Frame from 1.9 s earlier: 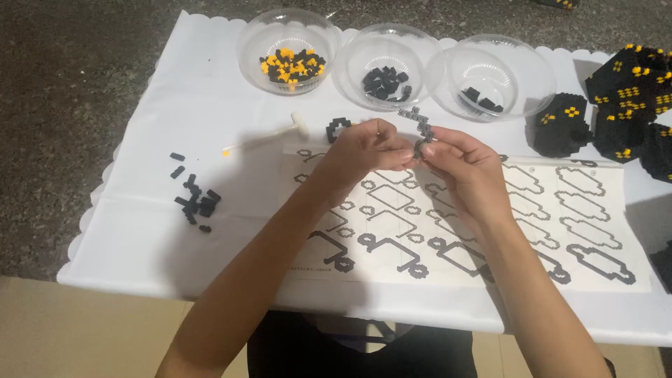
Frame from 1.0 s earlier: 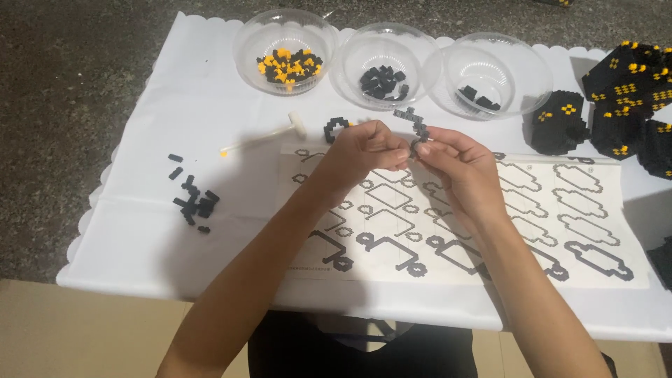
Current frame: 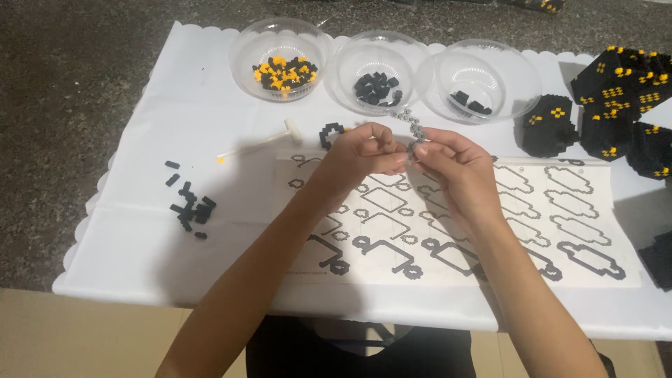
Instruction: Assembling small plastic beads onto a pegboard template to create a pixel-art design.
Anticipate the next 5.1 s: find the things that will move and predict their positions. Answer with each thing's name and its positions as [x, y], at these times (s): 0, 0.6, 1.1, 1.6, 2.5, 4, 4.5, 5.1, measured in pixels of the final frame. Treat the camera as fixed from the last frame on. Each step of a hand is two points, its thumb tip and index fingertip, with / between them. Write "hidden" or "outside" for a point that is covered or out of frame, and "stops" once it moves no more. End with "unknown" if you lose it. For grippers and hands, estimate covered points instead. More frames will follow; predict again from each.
black zigzag block assembly: [415, 127] [411, 128] [410, 127] [415, 127] [399, 140] [370, 194] [374, 197] [390, 197]
small white mallet: [272, 139] [272, 139] [272, 139] [272, 139] [272, 139] [275, 136] [375, 166] [397, 189]
left hand: [407, 156]/[395, 153] [402, 158]/[377, 155] [399, 156]/[379, 156] [406, 158]/[380, 151] [380, 134]/[383, 120] [257, 142]/[265, 126] [351, 168]/[365, 165] [376, 200]/[381, 185]
right hand: [422, 150]/[422, 134] [416, 152]/[416, 137] [412, 153]/[413, 135] [421, 147]/[421, 131] [416, 151]/[409, 135] [388, 186]/[379, 176] [400, 175]/[389, 167] [410, 175]/[395, 168]

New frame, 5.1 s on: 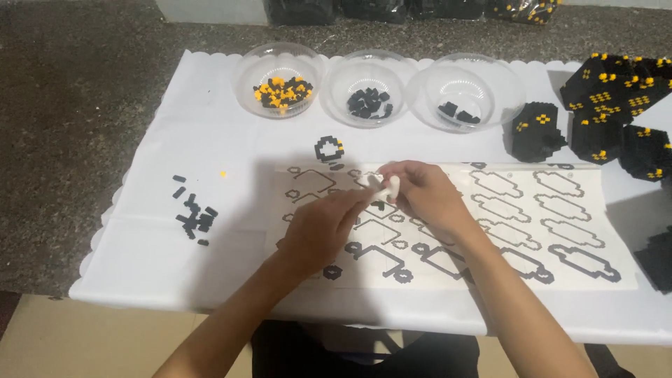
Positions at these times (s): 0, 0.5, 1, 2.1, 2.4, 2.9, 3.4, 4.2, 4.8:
black zigzag block assembly: [380, 204] [362, 202] [353, 211] [359, 204] [368, 175] [375, 166] stops
small white mallet: [379, 194] [349, 178] [351, 200] [336, 115] [341, 125] [359, 141] stops
left hand: [363, 206]/[370, 193] [330, 189]/[338, 173] [342, 207]/[349, 197] [330, 123]/[339, 115] [343, 146]/[345, 135] [359, 167]/[362, 153] stops
right hand: [397, 182]/[384, 177] [380, 199]/[371, 184] [374, 210]/[368, 197] [375, 214]/[364, 183] [393, 185]/[389, 150] [400, 171]/[404, 139] [399, 165]/[397, 142] stops

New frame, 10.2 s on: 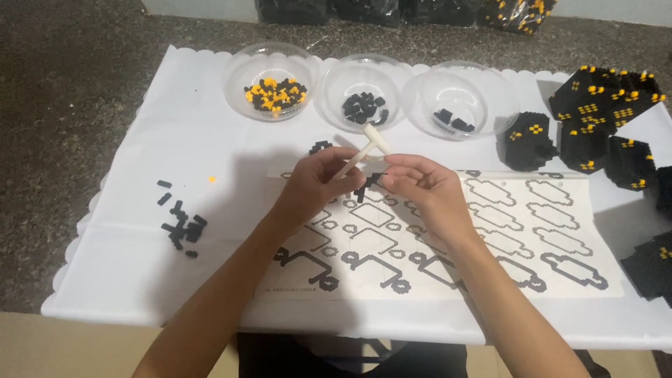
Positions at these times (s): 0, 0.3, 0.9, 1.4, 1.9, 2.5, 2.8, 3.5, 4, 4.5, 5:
black zigzag block assembly: [371, 182] [373, 178] [381, 170] [381, 170] [381, 170] [376, 176] [364, 188] [357, 210] [356, 211] [358, 204] [378, 171]
small white mallet: [365, 151] [362, 148] [360, 145] [361, 146] [361, 148] [364, 150] [359, 162] [348, 186] [348, 186] [321, 128] [243, 88]
left hand: [361, 178]/[362, 161] [359, 174]/[361, 157] [358, 175]/[360, 157] [362, 181]/[362, 158] [363, 181]/[362, 159] [362, 182]/[360, 159] [356, 192]/[355, 165] [334, 187]/[336, 188] [337, 182]/[337, 184] [304, 132]/[309, 135] [233, 105]/[243, 104]
right hand: [384, 183]/[385, 159] [387, 179]/[385, 160] [401, 169]/[392, 157] [399, 170]/[393, 157] [399, 169]/[392, 156] [390, 175]/[379, 165] [378, 190]/[374, 177] [377, 211]/[366, 201] [377, 213]/[366, 201] [374, 212]/[366, 191] [394, 183]/[391, 161]

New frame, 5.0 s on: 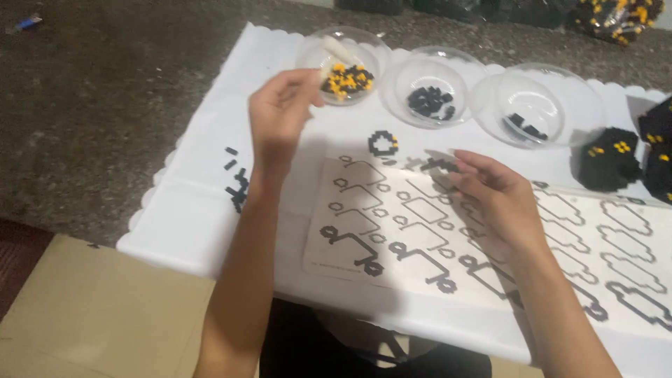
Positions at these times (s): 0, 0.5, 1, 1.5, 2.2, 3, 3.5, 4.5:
black zigzag block assembly: [440, 165] [441, 158] [452, 158] [449, 158] [442, 163] [435, 172] stops
small white mallet: [329, 63] [251, 110] [294, 121] [294, 126] [303, 129] stops
left hand: [317, 78]/[324, 80] [236, 116]/[242, 108] [282, 124]/[289, 116] [285, 130]/[293, 121] [293, 135]/[300, 124] [284, 135]/[298, 123] stops
right hand: [457, 180]/[455, 157] [456, 178]/[455, 156] [468, 169]/[469, 147] [464, 171]/[461, 149] [456, 170]/[454, 155] [457, 173]/[448, 157] stops

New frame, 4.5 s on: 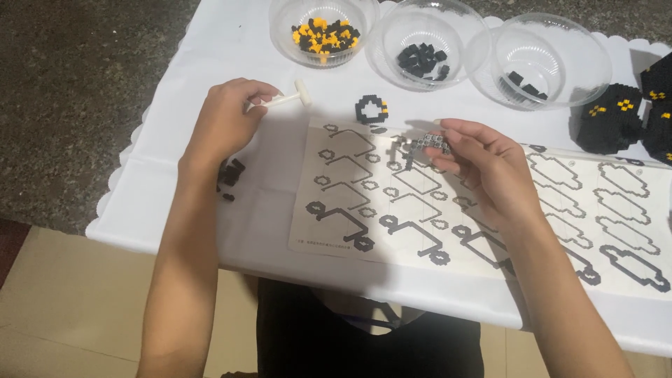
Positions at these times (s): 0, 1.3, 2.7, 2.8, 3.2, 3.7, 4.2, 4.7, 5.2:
black zigzag block assembly: [426, 144] [431, 142] [446, 130] [444, 131] [441, 133] [440, 123] [444, 113] [448, 113] [452, 108]
left hand: [262, 108]/[275, 93] [250, 108]/[257, 98] [258, 106]/[264, 85] [260, 103]/[264, 81] [219, 84]/[215, 64] [201, 110]/[205, 102] [217, 104]/[219, 94] [222, 157]/[241, 136] [221, 169]/[249, 153]
right hand: [454, 138]/[441, 125] [456, 136]/[444, 126] [473, 127]/[464, 114] [472, 128]/[465, 115] [463, 130]/[457, 116] [458, 136]/[453, 114] [464, 131]/[457, 108] stops

